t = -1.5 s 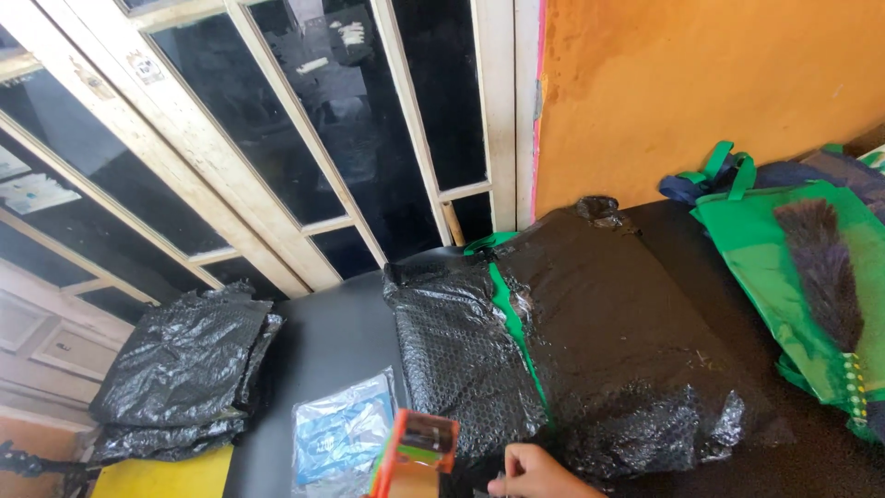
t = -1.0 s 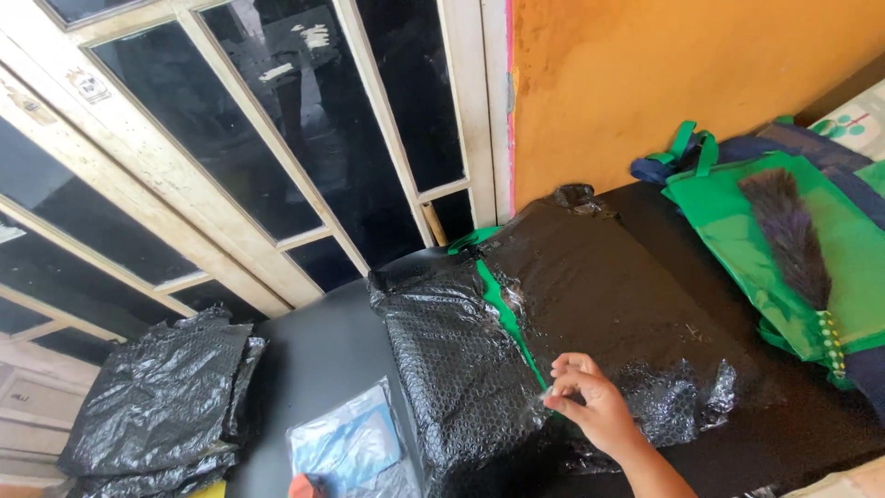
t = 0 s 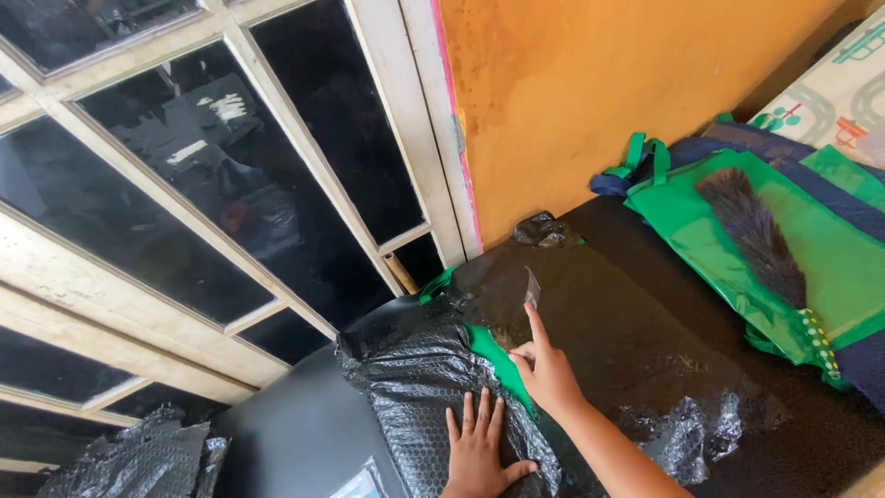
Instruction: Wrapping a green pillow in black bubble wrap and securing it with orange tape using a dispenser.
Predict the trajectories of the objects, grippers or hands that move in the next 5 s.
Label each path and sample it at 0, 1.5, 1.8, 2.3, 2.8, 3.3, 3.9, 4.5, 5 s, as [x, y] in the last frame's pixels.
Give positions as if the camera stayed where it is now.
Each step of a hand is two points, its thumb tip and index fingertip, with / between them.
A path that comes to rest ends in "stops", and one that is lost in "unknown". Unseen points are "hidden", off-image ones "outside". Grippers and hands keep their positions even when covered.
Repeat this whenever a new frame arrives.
green pillow in black bubble wrap: [532, 383] [530, 389] [529, 388] [530, 386] [530, 386] [530, 386] [530, 386] [514, 390] [511, 394]
clear tape strip: [531, 288] [501, 351] [472, 352] [470, 349] [470, 344] [464, 359] stops
left hand: [539, 463]/[499, 398] [498, 383]/[489, 377] [497, 388]/[491, 373] [499, 388]/[493, 379] [497, 390]/[496, 377] [490, 399]/[477, 368] [439, 491]/[408, 461] outside outside
right hand: [512, 356]/[527, 305] [513, 348]/[517, 347] [483, 343]/[486, 346] [480, 352]/[483, 354] [480, 354]/[492, 342] [480, 379]/[474, 351] [631, 351]/[639, 320] [683, 372]/[681, 361] [683, 417]/[682, 400]

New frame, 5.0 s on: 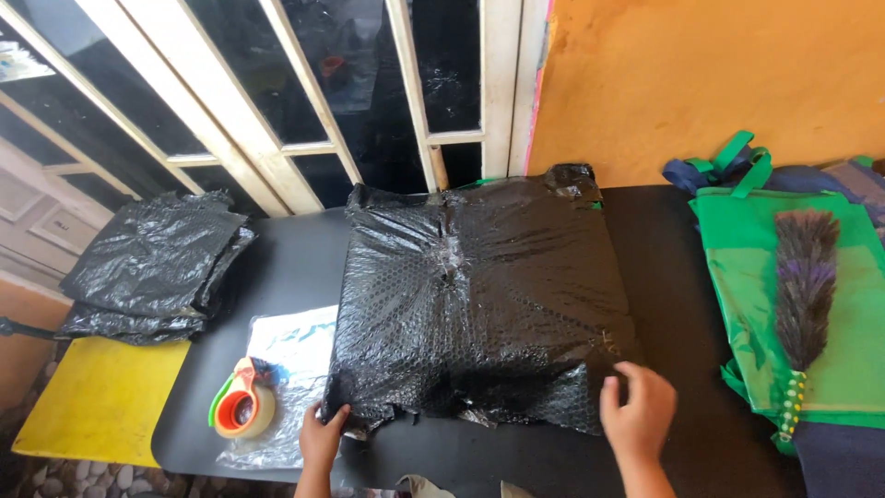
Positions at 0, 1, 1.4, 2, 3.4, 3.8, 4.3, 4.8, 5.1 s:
orange tape dispenser with tape roll: [242, 403] [239, 389] [249, 389] [331, 435] [417, 425] [430, 440] [432, 459] [432, 484] [437, 484]
clear tape strip: hidden hidden hidden hidden hidden [480, 418] [502, 421] [492, 446] [498, 482]
left hand: [348, 404]/[324, 402] [262, 394]/[235, 385] [271, 405]/[220, 390] outside/[319, 396] [418, 454]/[388, 456] [425, 492]/[409, 474] [410, 495]/[403, 490] outside outside
right hand: [604, 379]/[612, 366] [459, 429]/[455, 409] [476, 465]/[483, 442] [386, 408]/[392, 383] [448, 416]/[462, 419] [482, 431]/[495, 443] [515, 413]/[533, 427] [481, 433]/[499, 441] [498, 476]/[505, 476]

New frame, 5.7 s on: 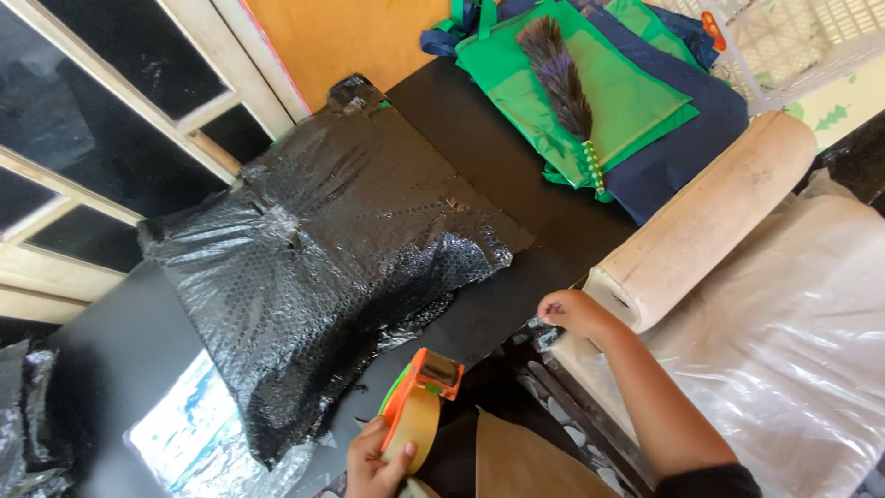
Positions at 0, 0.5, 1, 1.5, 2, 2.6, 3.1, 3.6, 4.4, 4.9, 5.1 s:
orange tape dispenser with tape roll: [415, 408] [435, 401] [451, 394] [425, 384] [386, 405] [370, 407] [378, 393] [410, 377] [404, 409] [400, 434] [408, 431]
clear tape strip: [545, 332] [546, 317] [547, 315] [542, 308] stops
clear tape strip: hidden hidden hidden hidden hidden hidden [404, 357] [456, 323] [453, 367] [517, 361] [531, 337]
left hand: [412, 440]/[396, 455] [435, 430]/[420, 447] [453, 420]/[437, 440] [435, 419]/[420, 402] [410, 433]/[388, 448] [387, 431]/[367, 445] [398, 435]/[367, 438] [427, 407]/[392, 420] unknown
right hand: [543, 318]/[539, 324] [541, 304]/[535, 307] [539, 305]/[547, 274] [452, 322]/[451, 302] [399, 368]/[407, 367] [397, 370]/[406, 373] [424, 357]/[440, 351] [469, 313]/[489, 303] [439, 363]/[451, 361] [520, 345]/[512, 347] [532, 329]/[525, 331]

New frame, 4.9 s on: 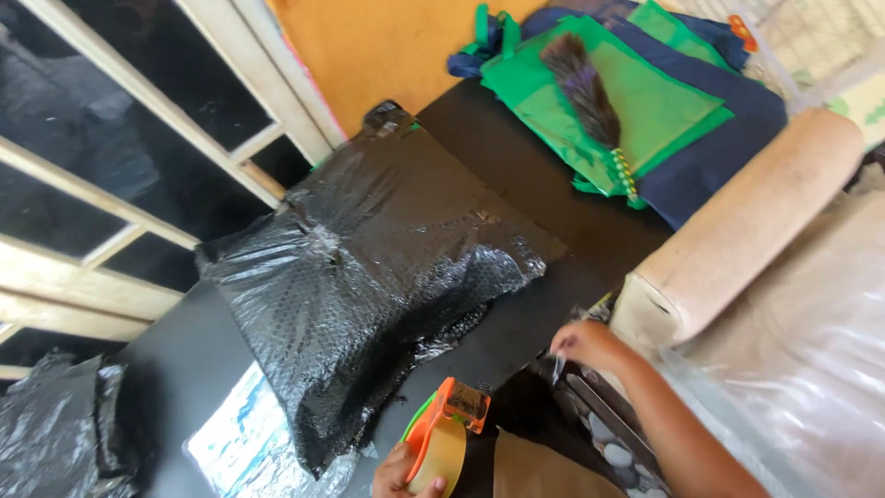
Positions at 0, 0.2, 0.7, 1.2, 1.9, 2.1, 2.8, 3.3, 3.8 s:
orange tape dispenser with tape roll: [442, 437] [450, 435] [460, 427] [467, 418] [441, 423] [424, 428] [415, 426] [448, 403] [464, 406]
clear tape strip: [556, 367] [570, 343] [565, 338] [554, 330] stops
clear tape strip: hidden hidden hidden hidden hidden hidden [434, 393] [494, 337] [495, 357]
left hand: [448, 470]/[431, 482] [454, 474]/[436, 481] [469, 461]/[456, 467] [480, 449]/[465, 462] [455, 456]/[445, 449] [441, 461]/[424, 461] [425, 470]/[415, 454] [453, 435]/[439, 438] [465, 436]/[448, 440]
right hand: [558, 352]/[550, 354] [570, 336]/[563, 338] [554, 332]/[545, 318] [557, 333]/[542, 312] [462, 386]/[457, 366] [445, 391]/[451, 386] [441, 398]/[458, 394] [506, 333]/[522, 332] [481, 360]/[501, 356]

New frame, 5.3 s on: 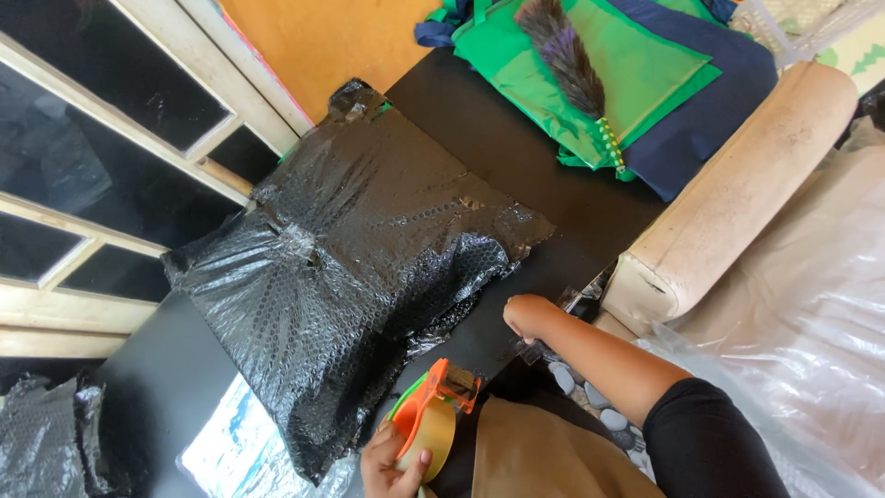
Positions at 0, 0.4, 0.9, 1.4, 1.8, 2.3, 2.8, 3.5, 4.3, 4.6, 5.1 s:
orange tape dispenser with tape roll: [430, 418] [442, 401] [422, 409] [398, 430] [399, 428] [417, 408] [429, 409] [417, 426] [438, 418] [449, 422] [462, 424]
clear tape strip: hidden hidden hidden hidden hidden hidden hidden [447, 389] [488, 374] [495, 357] [489, 377]
left hand: [429, 448]/[421, 447] [437, 430]/[426, 441] [429, 437]/[412, 451] [400, 461]/[384, 473] [401, 461]/[384, 470] [424, 437]/[406, 447] [429, 424]/[419, 438] [419, 438]/[403, 458] [440, 455]/[414, 457] [448, 453]/[419, 464] [475, 463]/[445, 468]
right hand: [534, 335]/[525, 326] [490, 299]/[498, 297] [442, 373]/[445, 362] [431, 374]/[428, 364] [431, 391]/[419, 370] [443, 364]/[446, 366] [457, 362]/[465, 368] [455, 384]/[462, 386] [490, 354]/[509, 348] [500, 334]/[514, 329] [475, 371]/[479, 362]

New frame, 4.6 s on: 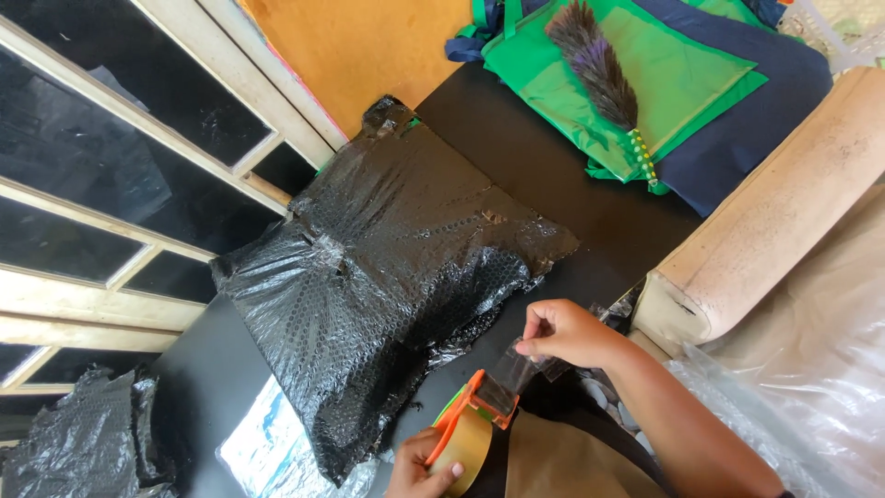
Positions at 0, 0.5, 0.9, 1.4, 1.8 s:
orange tape dispenser with tape roll: [466, 432] [478, 435] [449, 453] [430, 479] [438, 473]
clear tape strip: [513, 369] [510, 389] [502, 407] [530, 388] [528, 384]
left hand: [463, 462]/[436, 470] [488, 474]/[460, 477] outside/[438, 492] outside outside
right hand: [518, 347]/[532, 343] [497, 382]/[501, 373] [501, 413]/[497, 403] [534, 383]/[519, 371] [512, 366]/[521, 355]

